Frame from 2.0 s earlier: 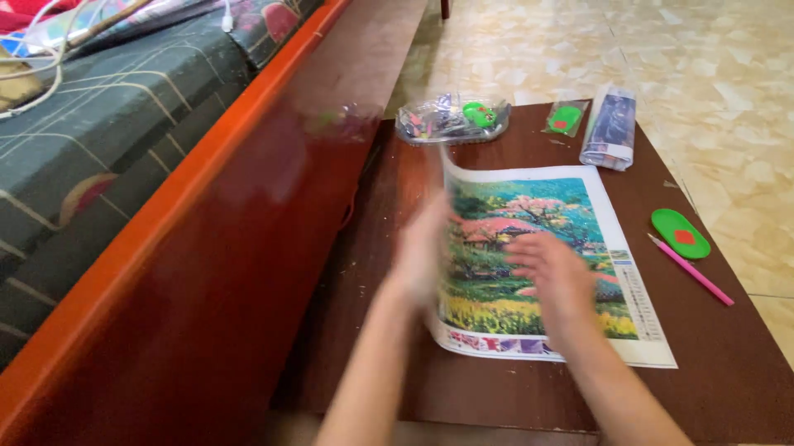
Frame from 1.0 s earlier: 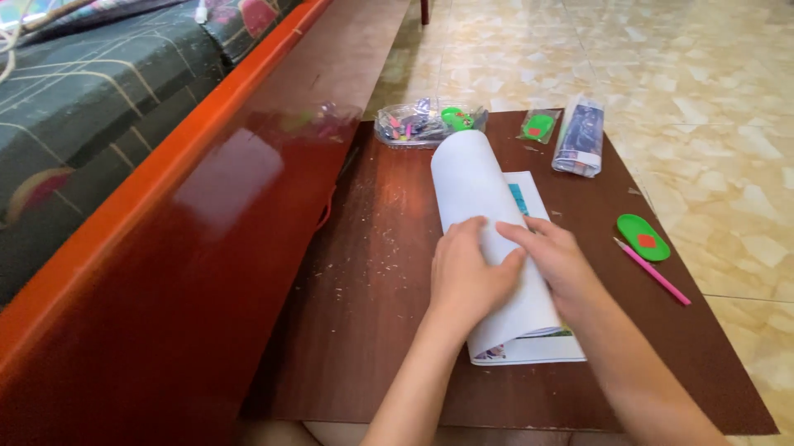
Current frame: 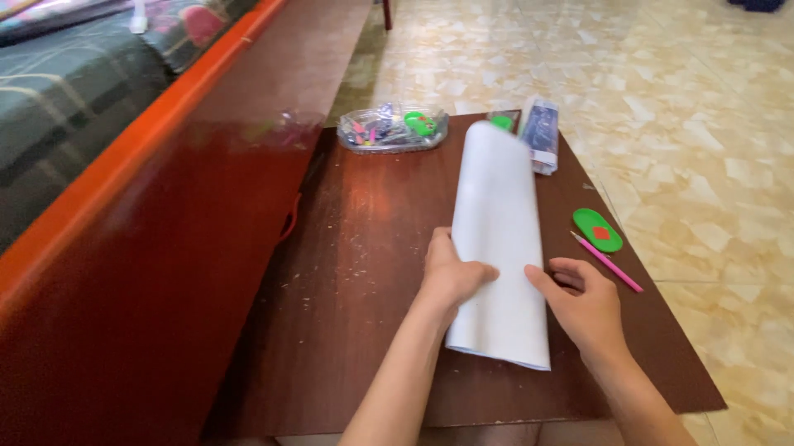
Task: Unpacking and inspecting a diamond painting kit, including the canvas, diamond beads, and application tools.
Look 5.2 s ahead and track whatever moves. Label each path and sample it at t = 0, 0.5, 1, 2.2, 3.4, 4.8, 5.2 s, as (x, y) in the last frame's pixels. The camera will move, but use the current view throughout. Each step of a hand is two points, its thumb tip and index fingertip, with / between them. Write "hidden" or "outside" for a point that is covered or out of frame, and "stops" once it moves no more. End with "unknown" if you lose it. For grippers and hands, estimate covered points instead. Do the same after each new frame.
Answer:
diamond painting canvas: (499, 245) (481, 190) (680, 175) (712, 302) stops
translucent plastic bag: hidden hidden hidden hidden (431, 412) outside (410, 348)
left hand: (495, 272)/(462, 240) (471, 241)/(432, 191) (618, 224)/(586, 196) (448, 262)/(439, 293) (399, 397)/(420, 309) (408, 424)/outside (313, 253)/(318, 269)
right hand: (525, 269)/(552, 264) (506, 271)/(507, 235) (711, 255)/(715, 222) (571, 268)/(570, 265) (460, 394)/(430, 306) (448, 379)/(438, 332) (476, 284)/(465, 266)

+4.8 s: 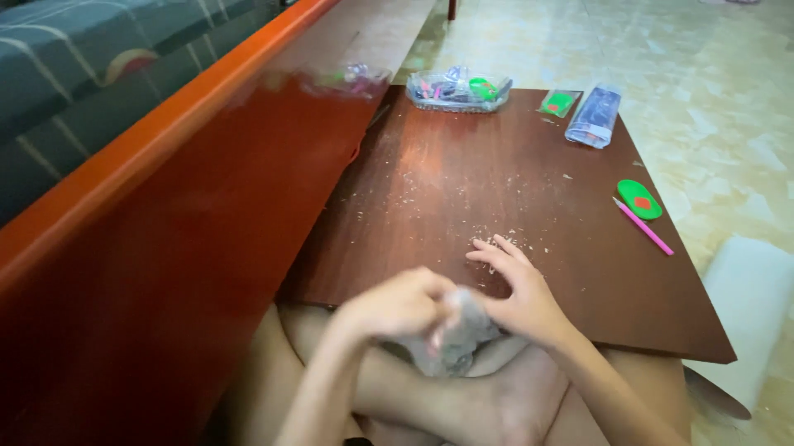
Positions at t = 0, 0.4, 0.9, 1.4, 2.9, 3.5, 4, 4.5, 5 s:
translucent plastic bag: (457, 332) (446, 264) (444, 232) (461, 178) (432, 167) (415, 176) (446, 175) (437, 161) (439, 168)
clear plastic tray: (458, 94) (458, 94) (458, 94) (458, 94) (492, 171) (470, 156) (472, 101) (459, 107) (469, 86)
pile of bead packets and tools: (457, 89) (457, 89) (457, 89) (457, 89) (484, 172) (442, 170) (446, 149) (428, 157) (431, 160)
left hand: (440, 313)/(449, 334) (371, 176)/(374, 189) (373, 207)/(384, 160) (410, 198)/(420, 182) (417, 215)/(415, 171) (400, 227)/(386, 189) (421, 210)/(404, 173) (423, 192)/(400, 155) (420, 185)/(395, 148)
right hand: (474, 304)/(470, 262) (514, 217)/(505, 205) (453, 264)/(458, 206) (507, 128)/(507, 137) (560, 182)/(555, 188) (528, 163)/(524, 172) (520, 128)/(523, 127) (504, 150)/(500, 159) (528, 132)/(529, 153)

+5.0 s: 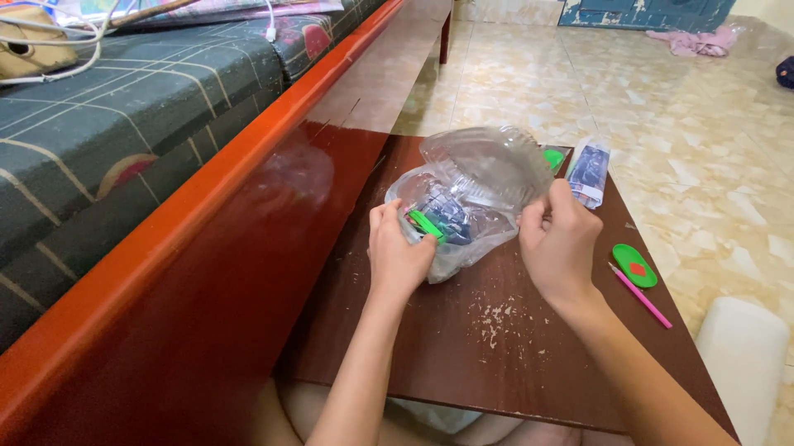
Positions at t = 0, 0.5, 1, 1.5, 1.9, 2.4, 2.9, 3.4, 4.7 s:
clear plastic tray: (486, 167) (483, 180) (523, 172) (494, 188) (480, 196) (481, 192) (471, 196) (474, 201) (467, 193)
pile of bead packets and tools: (439, 219) (439, 219) (439, 221) (440, 221) (451, 234) (451, 234) (451, 234) (451, 234) hidden
left hand: (429, 243)/(403, 203) (431, 241)/(406, 198) (432, 238)/(401, 200) (420, 238)/(398, 211) (434, 177)/(445, 187) (442, 182)/(438, 191) (435, 176)/(435, 191) (415, 187)/(414, 197) (462, 170)/(469, 177)
right hand: (538, 200)/(541, 222) (535, 224)/(534, 242) (577, 218)/(580, 226) (556, 219)/(554, 241) (538, 225)/(532, 241) (505, 196)/(536, 174) (497, 176)/(515, 176) (507, 189)/(538, 176) (498, 222)/(503, 205)

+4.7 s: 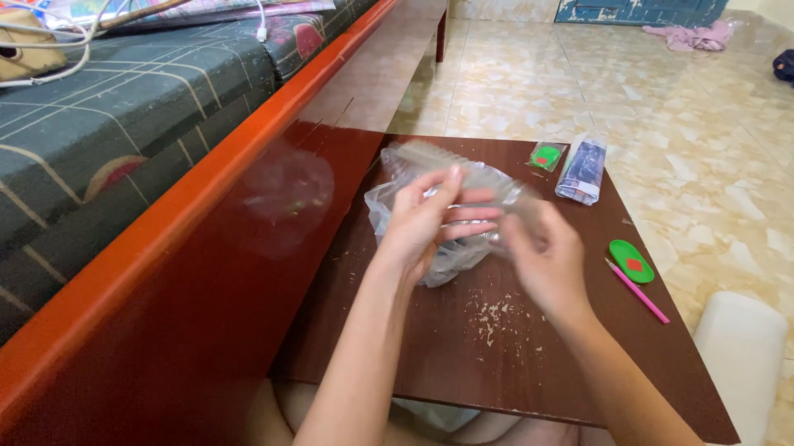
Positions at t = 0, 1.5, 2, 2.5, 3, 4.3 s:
translucent plastic bag: (444, 242) (446, 218) (436, 226) (432, 231) (451, 225) (470, 259)
clear plastic tray: (462, 192) (545, 207) (519, 204) (527, 197) stops
pile of bead packets and tools: hidden (439, 221) (430, 229) (432, 231) (441, 233) (474, 274)
left hand: (456, 169)/(464, 176) (435, 238)/(359, 221) (428, 248)/(358, 243) (430, 265)/(380, 266) (410, 197)/(426, 210) (384, 196)/(406, 169)
right hand: (493, 221)/(499, 204) (564, 229)/(563, 245) (551, 234)/(558, 232) (473, 207)/(483, 188) (471, 232)/(479, 217) (519, 200)/(507, 184)

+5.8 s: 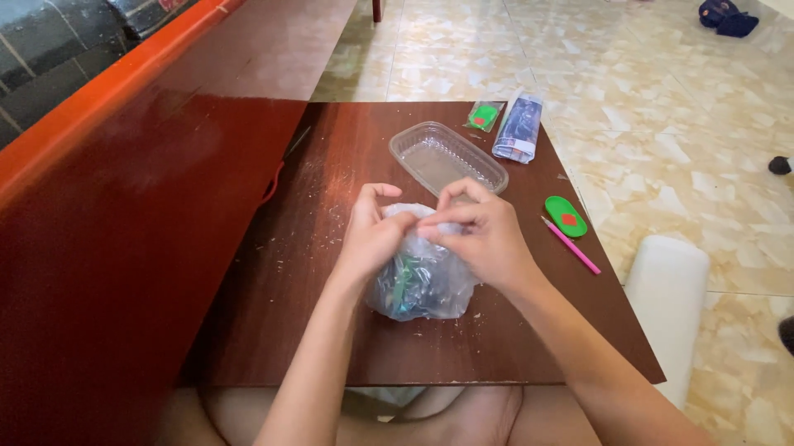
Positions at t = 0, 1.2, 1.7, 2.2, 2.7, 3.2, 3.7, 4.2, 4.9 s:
translucent plastic bag: (419, 270) (394, 258) (399, 260) (407, 257) (404, 252) (409, 253) (407, 246) (417, 254) (417, 254)
pile of bead packets and tools: (417, 285) (398, 265) (402, 266) (405, 269) (404, 267) (407, 271) (402, 261) (421, 268) (421, 268)
left hand: (407, 220)/(394, 192) (353, 230)/(372, 229) (360, 234)/(379, 237) (344, 232)/(366, 235) (384, 232)/(345, 207) (401, 247)/(380, 221) (333, 231)/(324, 239) (333, 163)/(319, 151) (353, 160)/(360, 180)
right hand: (422, 236)/(423, 224) (425, 234)/(425, 229) (420, 255)/(427, 236) (457, 268)/(464, 249) (446, 244)/(451, 244) (444, 251)/(436, 248) (492, 237)/(488, 233) (510, 153)/(504, 142) (491, 139)/(491, 132)

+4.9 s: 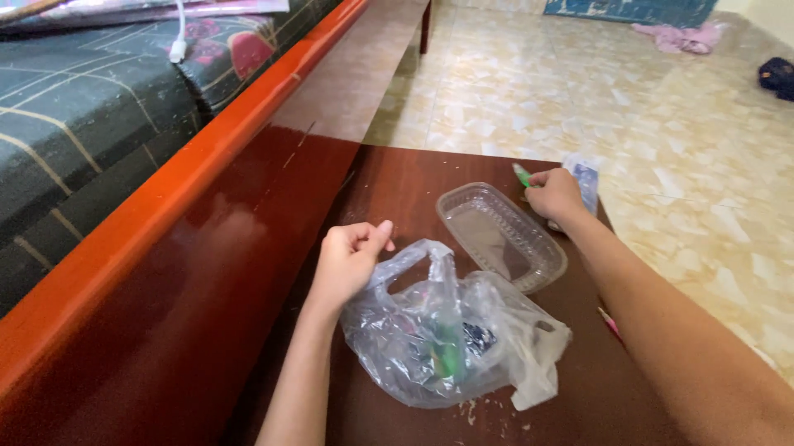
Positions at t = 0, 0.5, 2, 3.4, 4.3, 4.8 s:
translucent plastic bag: (447, 332) (447, 332) (473, 363) (490, 394) (458, 348) (767, 303)
pile of bead packets and tools: (449, 348) (449, 348) (478, 375) (492, 421) (455, 364) (735, 303)
small packet with green tray: (524, 176) (527, 239) (464, 418) (506, 424) (457, 383) (791, 301)
left hand: (387, 227)/(392, 248) (364, 252)/(364, 266) (376, 279)/(427, 292) (477, 346)/(486, 333) (425, 331)/(433, 319) (426, 300)/(437, 288)
right hand: (529, 195)/(528, 186) (551, 238)/(569, 215) (621, 272)/(545, 277) (509, 358)/(520, 360) (486, 393)/(507, 302) outside

